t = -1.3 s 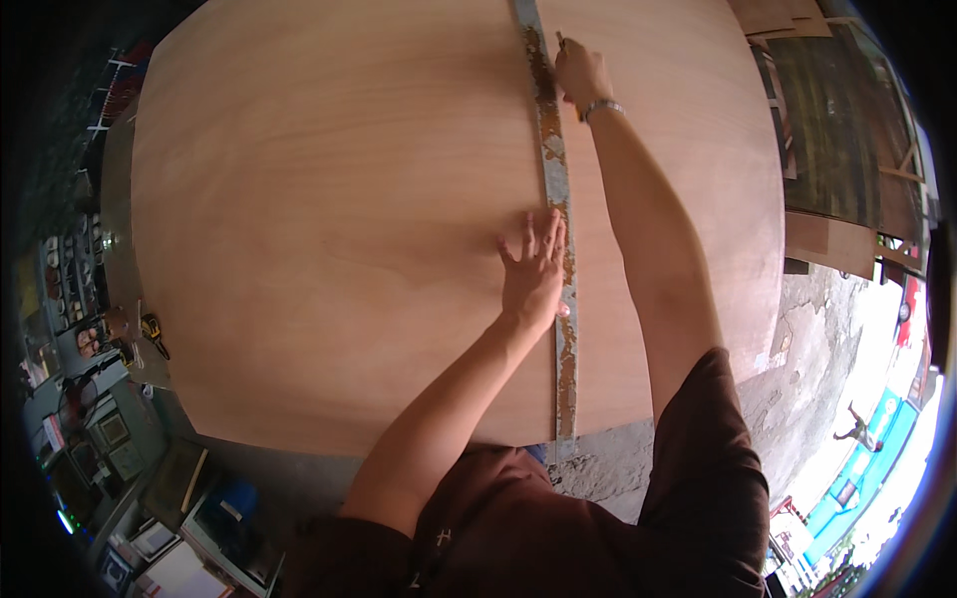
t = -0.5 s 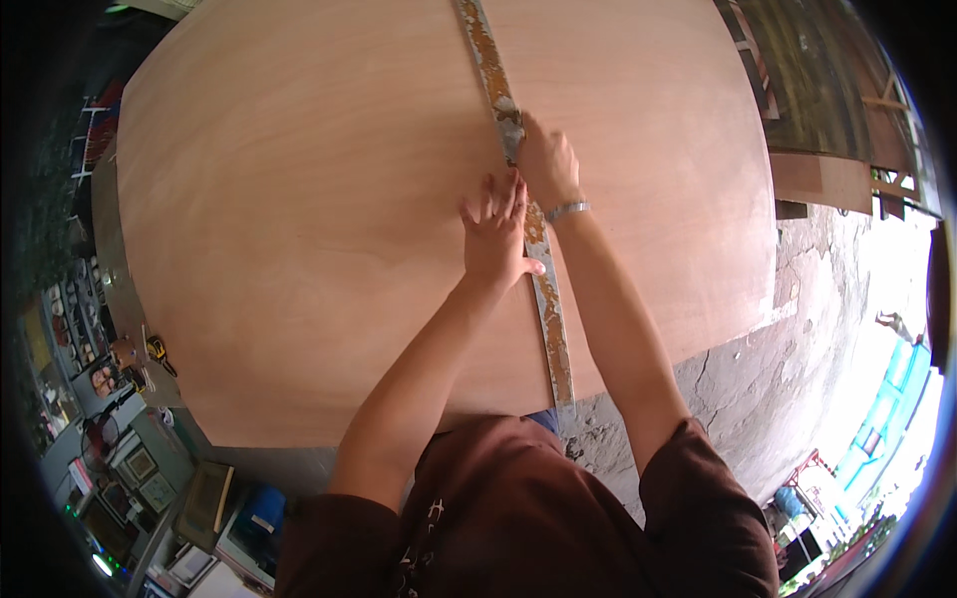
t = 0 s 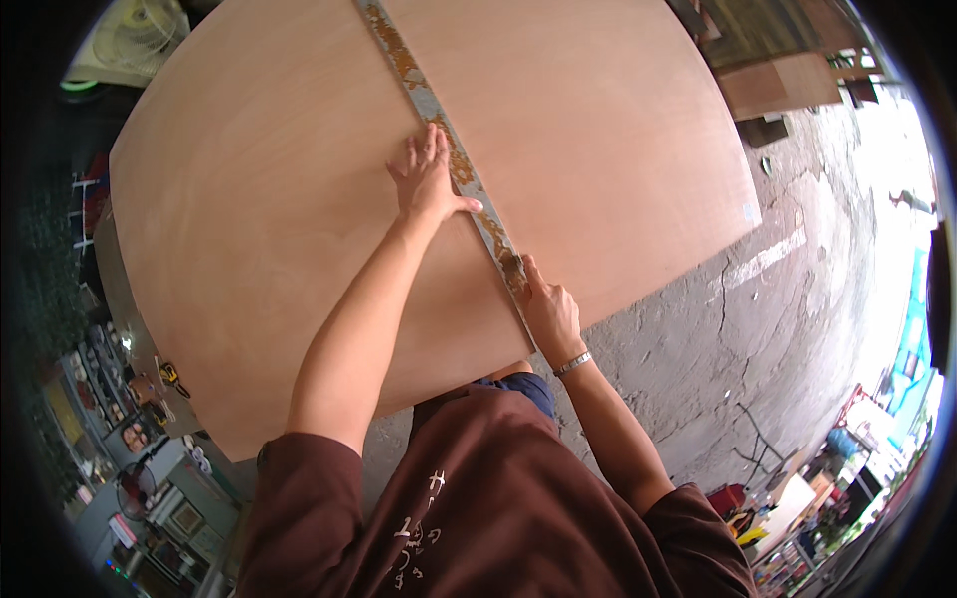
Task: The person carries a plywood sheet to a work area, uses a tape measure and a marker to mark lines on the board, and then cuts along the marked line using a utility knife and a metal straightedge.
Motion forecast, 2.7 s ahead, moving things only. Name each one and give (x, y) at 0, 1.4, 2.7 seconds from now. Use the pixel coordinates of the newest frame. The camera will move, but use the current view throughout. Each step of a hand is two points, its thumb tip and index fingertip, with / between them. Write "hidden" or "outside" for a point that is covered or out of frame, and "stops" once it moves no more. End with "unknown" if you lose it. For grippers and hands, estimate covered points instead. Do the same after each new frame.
rusty metal straightedge: (426, 105) (604, 214) (733, 66)
yellow utility knife: (520, 272) (702, 339) (798, 172)
left hand: (476, 211)/(438, 130) (663, 345)/(663, 342) (687, 257)/(678, 247)
right hand: (528, 287)/(527, 257) (695, 344)/(701, 337) (799, 179)/(800, 167)

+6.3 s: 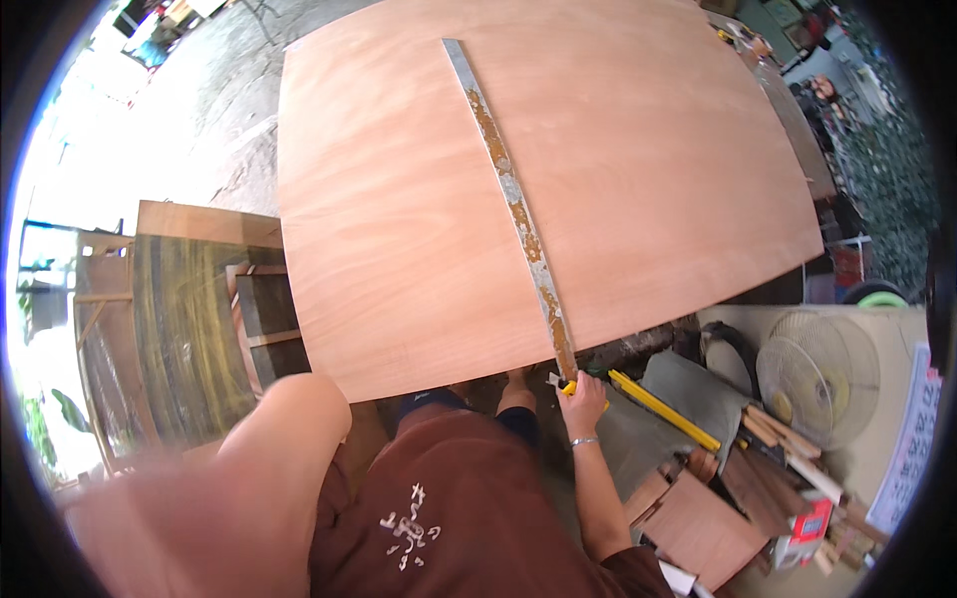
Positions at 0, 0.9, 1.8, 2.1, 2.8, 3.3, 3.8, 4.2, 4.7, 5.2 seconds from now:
rusty metal straightedge: (510, 187) (509, 168) (503, 157) (502, 157) (499, 154) (497, 154) (497, 155) (498, 146) stops
yellow utility knife: (567, 386) (567, 411) (567, 422) (565, 420) (565, 421) (564, 420) (562, 420) (581, 410) (511, 133) (516, 151)
right hand: (555, 387)/(577, 375) (557, 414)/(577, 393) (554, 418)/(577, 403) (551, 417)/(575, 398) (549, 416)/(571, 400) (548, 417)/(571, 398) (545, 416)/(567, 399) (566, 406)/(585, 396) (510, 140)/(516, 128) (512, 150)/(517, 142)

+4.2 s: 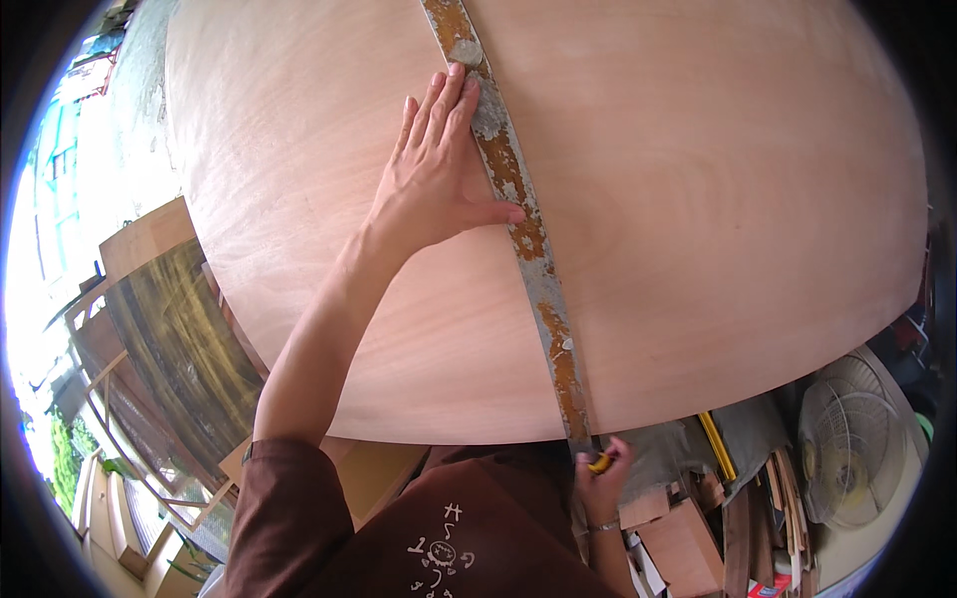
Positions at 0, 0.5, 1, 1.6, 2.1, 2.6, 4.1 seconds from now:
yellow utility knife: (600, 462) (515, 56) (529, 94) (591, 320) (601, 435) (598, 179) (596, 422)
left hand: (524, 211)/(474, 83) (537, 251)/(497, 122) unknown
right hand: (584, 455)/(608, 442) (514, 74)/(525, 42) (519, 95)/(530, 72) (583, 325)/(593, 288) (596, 434)/(610, 405) (585, 191)/(597, 144) (592, 420)/(607, 390)

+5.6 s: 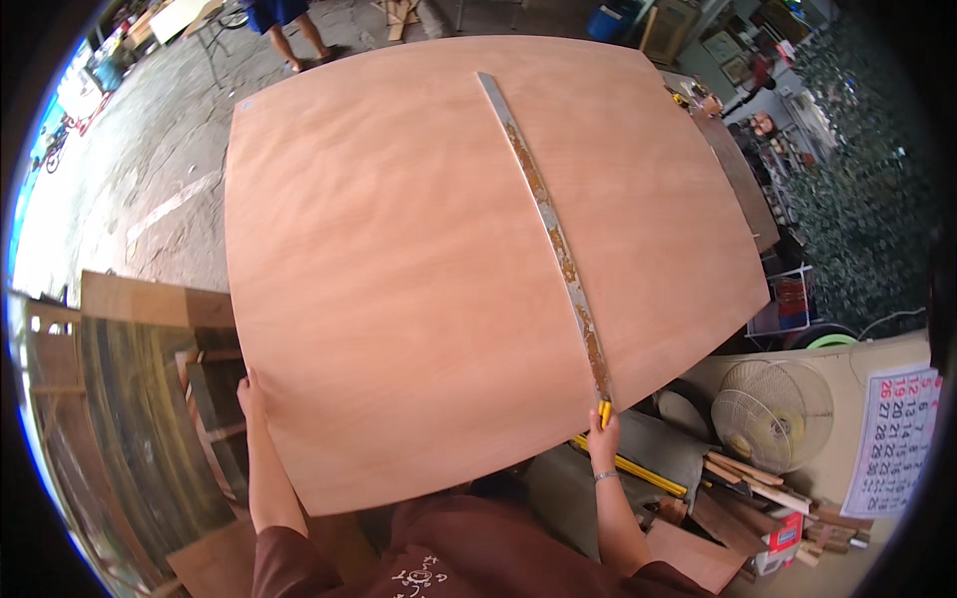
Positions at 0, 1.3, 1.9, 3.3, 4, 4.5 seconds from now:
rusty metal straightedge: (547, 215) (511, 212) (535, 205) (490, 203) stops
yellow utility knife: (604, 413) (504, 209) (551, 205) (429, 145) (427, 160) (441, 212)
large plywood sheet: (493, 232) (473, 272) (450, 259) (446, 271) (423, 217) (440, 249)
left hand: (252, 366)/(258, 377) (223, 318)/(229, 333) (211, 315)/(219, 328) (210, 326)/(221, 340) (217, 324)/(230, 339) (218, 324)/(228, 336)
right hand: (596, 407)/(601, 407) (493, 205)/(500, 202) (533, 211)/(554, 202) (414, 127)/(418, 127) (414, 142)/(419, 148) (426, 192)/(435, 200)

